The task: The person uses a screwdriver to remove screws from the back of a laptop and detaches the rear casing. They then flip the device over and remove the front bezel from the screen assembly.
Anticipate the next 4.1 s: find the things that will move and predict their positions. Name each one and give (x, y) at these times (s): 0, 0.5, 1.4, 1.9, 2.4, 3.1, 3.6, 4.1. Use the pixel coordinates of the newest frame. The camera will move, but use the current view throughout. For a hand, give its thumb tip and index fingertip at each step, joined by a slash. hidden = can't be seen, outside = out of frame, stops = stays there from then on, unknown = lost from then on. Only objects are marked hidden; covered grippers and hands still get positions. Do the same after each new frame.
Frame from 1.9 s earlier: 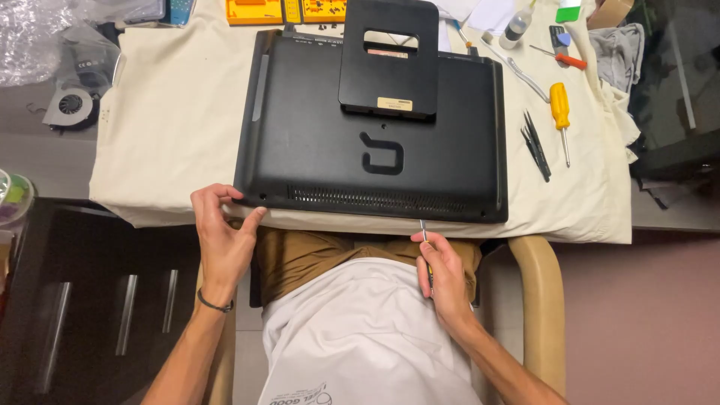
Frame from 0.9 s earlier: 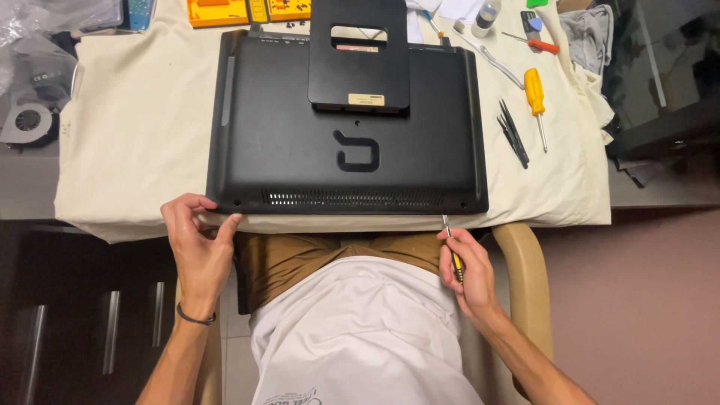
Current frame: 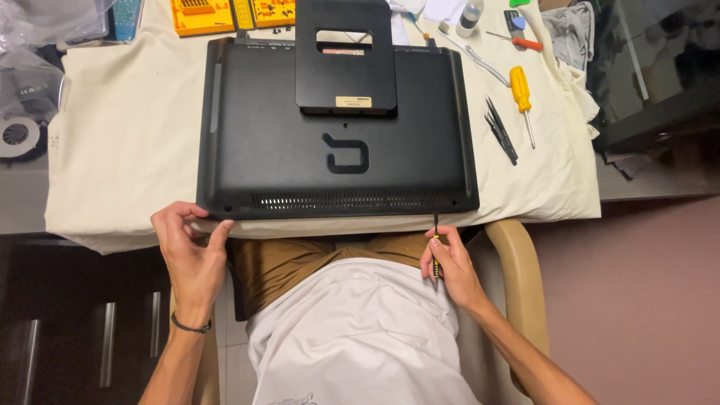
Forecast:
metal pry tool with yellow-black grip: (435, 254) (442, 258) (434, 255) (462, 255) (472, 242) (472, 228) (513, 213) (498, 216)
left hand: (229, 222)/(202, 215) (229, 221)/(203, 215) (226, 221)/(202, 217) (226, 222)/(207, 218) (225, 222)/(204, 218) (225, 225)/(204, 217) (215, 224)/(210, 204) (223, 229)/(199, 184)
right hand: (436, 241)/(426, 235) (440, 240)/(427, 232) (432, 238)/(423, 230) (458, 233)/(443, 231) (472, 231)/(458, 229) (471, 233)/(461, 223) (481, 217)/(495, 227) (459, 214)/(472, 177)

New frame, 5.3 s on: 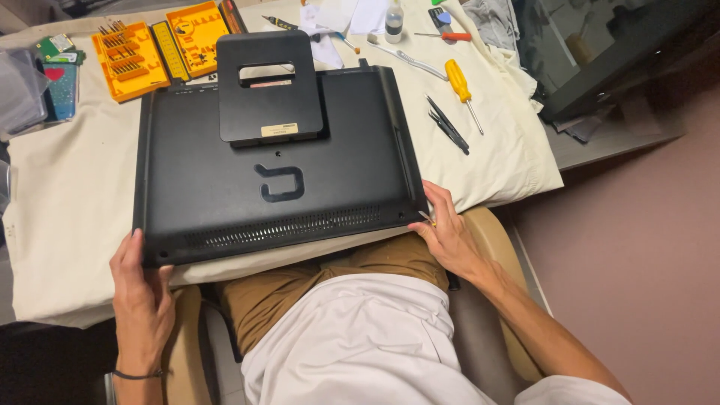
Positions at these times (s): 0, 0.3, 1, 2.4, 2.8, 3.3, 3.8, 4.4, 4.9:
black all-in-one computer with stand: (276, 158) (274, 160) (286, 151) (323, 141) stops
metal pry tool with yellow-black grip: (431, 220) (430, 227) (447, 210) (435, 199) (432, 204) (423, 202) (431, 197) (421, 203) (423, 206)
left hand: (163, 268)/(138, 232) (166, 268)/(135, 232) (380, 235)/(401, 198) (406, 224)/(397, 216) stops
right hand: (414, 223)/(423, 188) (406, 230)/(417, 193) (419, 223)/(431, 202) (451, 209)/(439, 197) (448, 214)/(435, 200) (440, 219)/(425, 201) (444, 210)/(429, 194) (430, 213)/(415, 198) (431, 209)/(416, 195)

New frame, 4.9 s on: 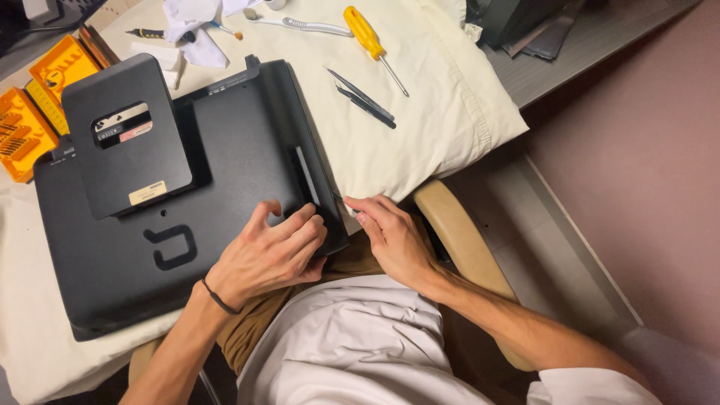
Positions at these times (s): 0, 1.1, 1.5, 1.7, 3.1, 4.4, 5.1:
black all-in-one computer with stand: (173, 202) (181, 200) (174, 203) (165, 206) (153, 216) stops
metal pry tool with yellow-black grip: (352, 210) (360, 204) (361, 239) (366, 233) (376, 207) (367, 226) (373, 224)
left hand: (326, 250)/(310, 240) (301, 253)/(285, 190) (263, 243)/(234, 196) (136, 243)/(101, 230) (54, 327)/(60, 310) (137, 321)/(55, 310) (139, 321)/(58, 309)
right hand: (363, 212)/(342, 200) (362, 213)/(357, 204) (337, 241)/(318, 226) (337, 234)/(347, 244) (354, 226)/(353, 184) (331, 250)/(334, 189) (338, 249)/(358, 206)

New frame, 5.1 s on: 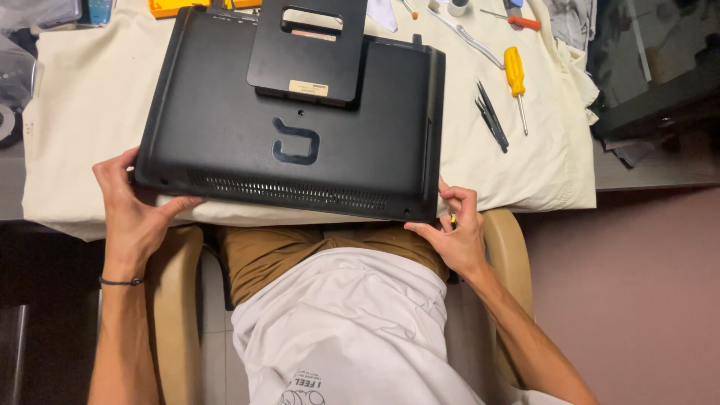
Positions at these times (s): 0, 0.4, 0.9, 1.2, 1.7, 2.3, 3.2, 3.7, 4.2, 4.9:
black all-in-one computer with stand: (296, 115) (287, 119) (282, 123) (286, 125) (297, 127) stops
metal pry tool with yellow-black grip: (452, 220) (442, 233) (418, 242) (404, 239) (402, 229) (403, 227) hidden hidden hidden hidden
left hand: (197, 200)/(137, 148) (184, 200)/(124, 146) (329, 234)/(328, 205) (353, 233)/(361, 209) (353, 242)/(358, 220) (352, 238)/(352, 224) (355, 241)/(350, 227) (354, 240)/(347, 228) (357, 242)/(351, 226) (387, 249)/(380, 232)
right hand: (408, 227)/(445, 200) (395, 237)/(438, 221) (411, 245)/(409, 242) (411, 246)/(402, 235) (411, 237)/(404, 232) (411, 232)/(403, 226) (394, 222)/(389, 234) (392, 219)/(387, 224) (395, 218)/(389, 224) (395, 221)/(396, 241)

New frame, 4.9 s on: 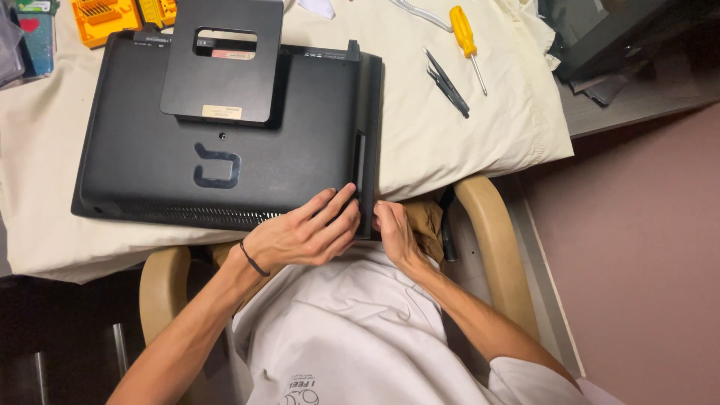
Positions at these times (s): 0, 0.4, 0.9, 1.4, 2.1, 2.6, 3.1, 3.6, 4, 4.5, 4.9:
metal pry tool with yellow-black grip: hidden hidden hidden hidden hidden hidden hidden hidden (400, 211) (407, 204) (401, 196)
left hand: (356, 238)/(349, 222) (355, 239)/(350, 220) (356, 237)/(353, 217) (358, 240)/(352, 219) (363, 230)/(362, 208) (365, 227)/(364, 203) (367, 225)/(362, 204) (367, 223)/(366, 196) (364, 223)/(364, 197) (363, 221)/(360, 195) (360, 220)/(355, 196)
right hand: (375, 207)/(380, 227) (373, 208)/(379, 228) (381, 215)/(373, 223) (381, 218)/(377, 227) (384, 206)/(380, 209) (387, 202)/(385, 212) (385, 204)/(382, 211) (386, 206)/(384, 207) (385, 205)/(382, 203) (380, 188)/(377, 194) (369, 179)/(374, 175)

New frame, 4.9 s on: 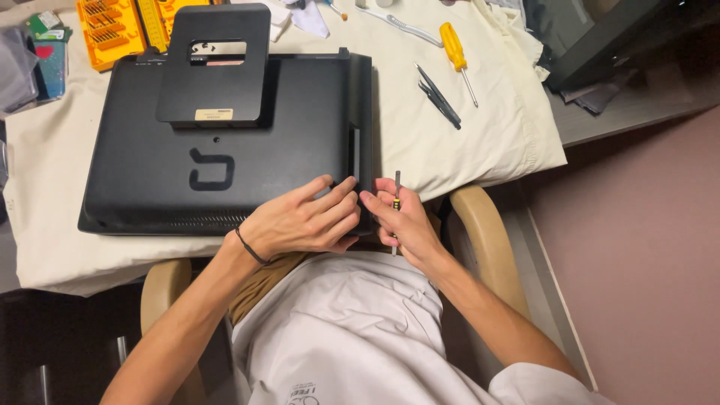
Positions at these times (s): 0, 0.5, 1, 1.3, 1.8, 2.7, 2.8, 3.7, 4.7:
black all-in-one computer with stand: (228, 142) (227, 145) (237, 143) (233, 144) (236, 139) (224, 143) (228, 145) (242, 152) (247, 149)
metal pry tool with yellow-black grip: (396, 208) (395, 208) (400, 200) (404, 202) (403, 198) (394, 200) (406, 198) (422, 172) (421, 152)
left hand: (354, 233)/(349, 209) (124, 147)/(104, 134) (74, 162)/(83, 203) (57, 161)/(76, 203) (88, 175)/(103, 170) (82, 178)/(96, 170) (83, 183)/(95, 172) (103, 213)/(108, 201) (119, 186)/(124, 179)
right hand: (363, 192)/(369, 188) (363, 196)/(371, 181) (378, 190)/(384, 181) (382, 195)/(388, 186) (382, 194)/(383, 186) (369, 195)/(371, 188) (378, 193)/(379, 183) (394, 173)/(393, 161) (390, 145)/(394, 132)

